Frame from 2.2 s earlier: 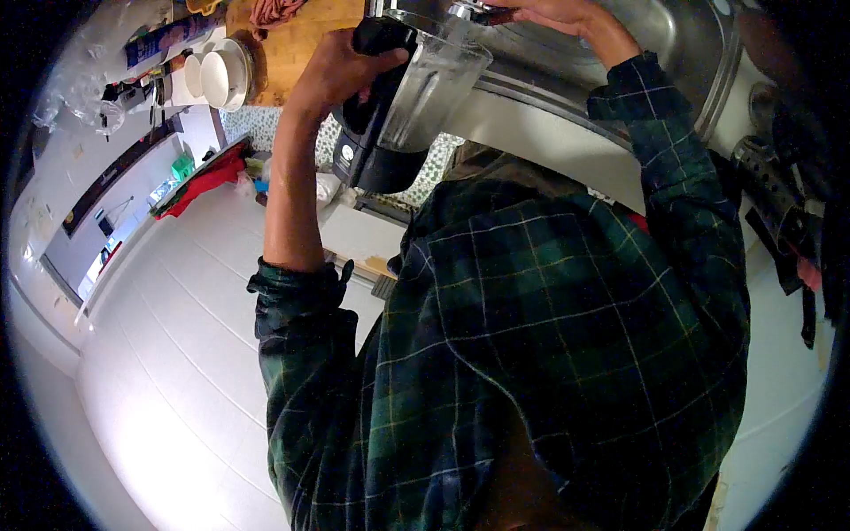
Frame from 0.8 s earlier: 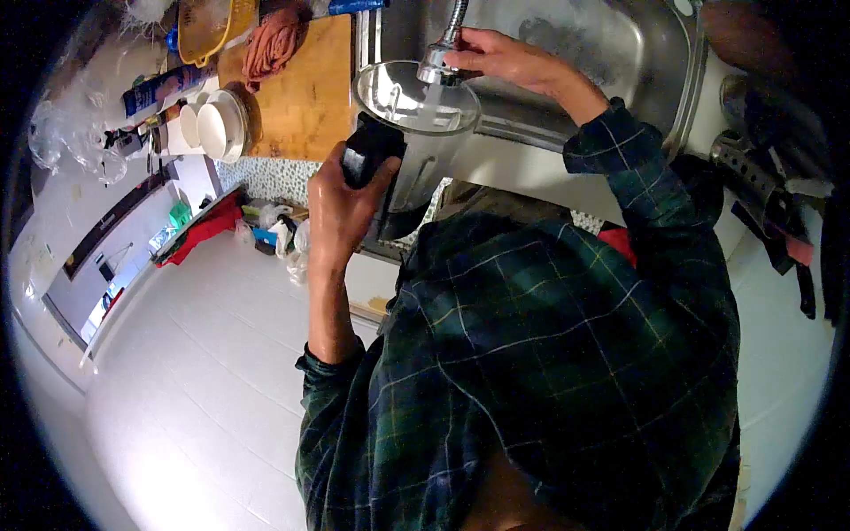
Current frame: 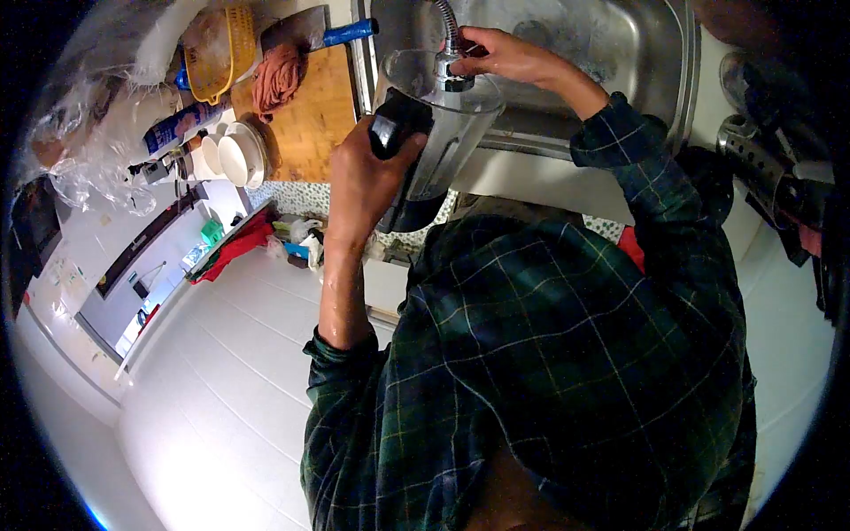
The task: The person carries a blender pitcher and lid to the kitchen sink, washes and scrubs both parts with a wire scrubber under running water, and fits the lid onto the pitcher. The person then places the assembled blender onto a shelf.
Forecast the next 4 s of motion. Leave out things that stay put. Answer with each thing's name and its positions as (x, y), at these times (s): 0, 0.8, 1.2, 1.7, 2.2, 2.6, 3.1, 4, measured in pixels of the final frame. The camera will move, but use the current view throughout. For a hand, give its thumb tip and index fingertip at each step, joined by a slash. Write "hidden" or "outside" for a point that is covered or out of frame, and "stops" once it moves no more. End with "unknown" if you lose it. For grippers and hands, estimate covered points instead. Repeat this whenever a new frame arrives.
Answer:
clear blender pitcher with black handle: (432, 135) (442, 110) (450, 105) (444, 103) (428, 123) (423, 130) stops
chrome flexible faucet spray head: (454, 69) (470, 48) (480, 13) (473, 15) (440, 44) (443, 74) (459, 72) (452, 75)
left hand: (419, 139)/(395, 130) (447, 86)/(429, 81) (451, 59)/(433, 69) (451, 53)/(432, 68) (424, 81)/(409, 92) (415, 87)/(401, 92) stops
right hand: (450, 70)/(444, 52) (463, 54)/(454, 32) outside/(481, 3) outside/(476, 6) (437, 45)/(430, 29) (442, 52)/(427, 46) (465, 53)/(448, 38) (451, 51)/(438, 45)

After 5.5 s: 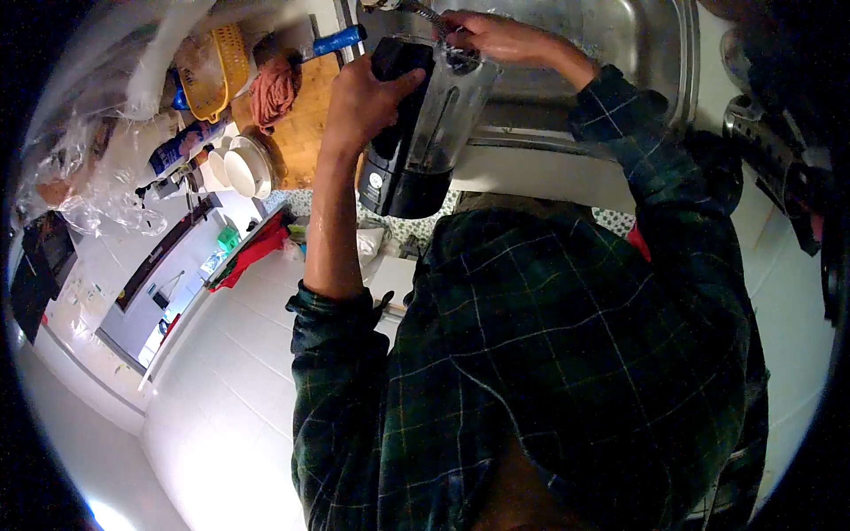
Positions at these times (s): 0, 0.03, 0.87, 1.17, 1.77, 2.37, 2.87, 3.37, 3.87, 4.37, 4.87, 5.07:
clear blender pitcher with black handle: (425, 126) (424, 124) (405, 122) (404, 133) (336, 172) (253, 200) (258, 188) (279, 181) (292, 173) (255, 214) (244, 241) (249, 239)
black blender lid: (717, 162) (717, 162) (717, 162) (717, 162) (717, 162) (717, 162) (717, 162) (717, 162) (707, 163) (707, 208) (236, 189) (241, 189)
chrome flexible faucet spray head: (461, 56) (463, 49) (445, 15) stops
left hand: (417, 75)/(401, 73) (418, 74)/(401, 72) (401, 91)/(386, 85) (397, 93)/(381, 100) (303, 184)/(291, 175) (245, 240)/(234, 232) (259, 226)/(251, 222) (271, 218)/(258, 210) (272, 219)/(260, 209) (260, 239)/(241, 228) (260, 251)/(244, 237) (267, 254)/(249, 234)
right hand: (440, 47)/(432, 35) (448, 37)/(435, 31) outside outside (558, 66)/(559, 44) (562, 88)/(571, 65) (360, 95)/(355, 73) (546, 140)/(570, 133) (664, 197)/(695, 197) (640, 277)/(626, 222) (253, 264)/(236, 246) (261, 256)/(238, 251)

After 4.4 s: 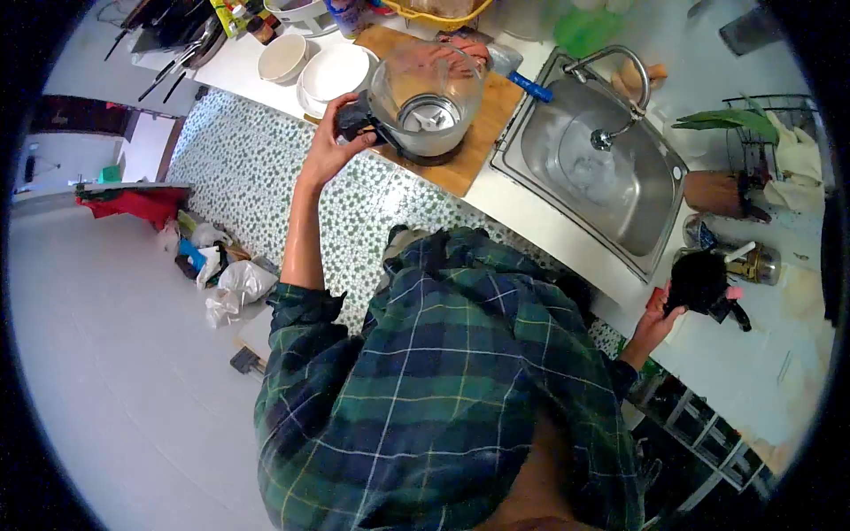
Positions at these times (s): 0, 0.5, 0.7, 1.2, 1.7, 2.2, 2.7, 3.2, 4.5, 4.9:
clear blender pitcher with black handle: (422, 106) (395, 109) (387, 116) (397, 127) (403, 117) (433, 129) (422, 109) (430, 111) (505, 158) (582, 301)
black blender lid: (697, 281) (447, 70) (442, 76) (440, 78) (427, 78) (431, 79) (423, 69) (422, 60) (490, 109) (600, 274)
left hand: (370, 134)/(357, 100) (397, 140)/(368, 108) (403, 150)/(377, 114) (392, 63)/(401, 40) (381, 93)/(387, 72) (434, 173)/(436, 162) (450, 177)/(444, 162) (454, 179)/(442, 167) (482, 192)/(480, 170) (543, 325)/(560, 296)
right hand: (680, 307)/(670, 283) (457, 132)/(504, 99) (443, 140)/(485, 102) (403, 74)/(435, 23) (404, 71)/(435, 35) (400, 84)/(424, 37) (399, 70)/(423, 30) (396, 54)/(439, 31) (689, 363)/(704, 360) (587, 338)/(587, 326)

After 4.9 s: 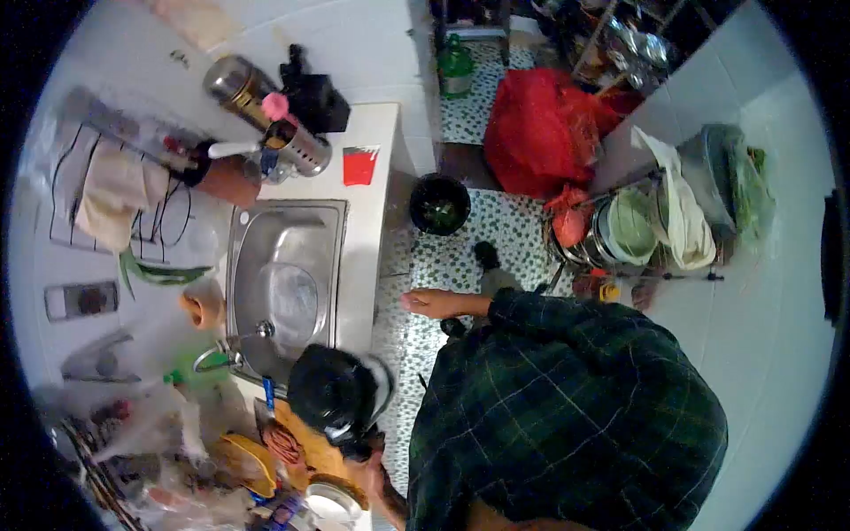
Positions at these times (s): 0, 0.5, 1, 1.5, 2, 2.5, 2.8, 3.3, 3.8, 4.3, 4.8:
clear blender pitcher with black handle: (356, 396) (489, 142) (493, 16) outside outside outside outside outside outside outside outside
black blender lid: (329, 389) (507, 123) (516, 6) outside outside outside outside outside outside outside outside
left hand: (380, 439)/(358, 427) (497, 181)/(484, 171) (505, 40)/(495, 34) outside outside outside outside outside outside outside outside

